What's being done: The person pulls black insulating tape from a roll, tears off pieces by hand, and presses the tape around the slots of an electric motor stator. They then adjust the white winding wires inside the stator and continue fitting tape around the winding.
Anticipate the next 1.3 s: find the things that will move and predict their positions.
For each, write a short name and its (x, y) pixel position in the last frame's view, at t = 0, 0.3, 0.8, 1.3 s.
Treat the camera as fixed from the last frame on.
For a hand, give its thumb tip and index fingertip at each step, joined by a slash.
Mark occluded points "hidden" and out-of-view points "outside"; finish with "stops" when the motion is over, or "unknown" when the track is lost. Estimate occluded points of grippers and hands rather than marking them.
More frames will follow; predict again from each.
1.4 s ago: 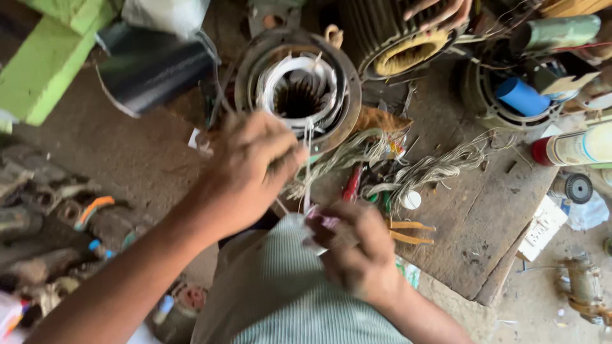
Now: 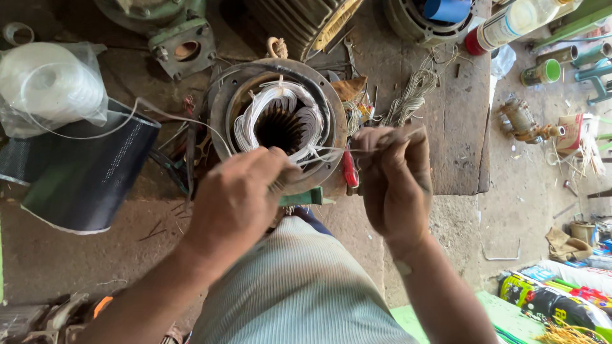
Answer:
white binding tape strip: (320, 156) (310, 166) (283, 157) (340, 146)
large dark metal scissors: (190, 148) (190, 148) (190, 148) (205, 132)
left hand: (304, 167)/(283, 169) (283, 162)/(253, 192) (140, 181)/(119, 199) (190, 139)/(189, 136)
right hand: (388, 149)/(380, 152) (364, 146)/(356, 148) (413, 145)/(407, 134) (394, 186)/(390, 183)

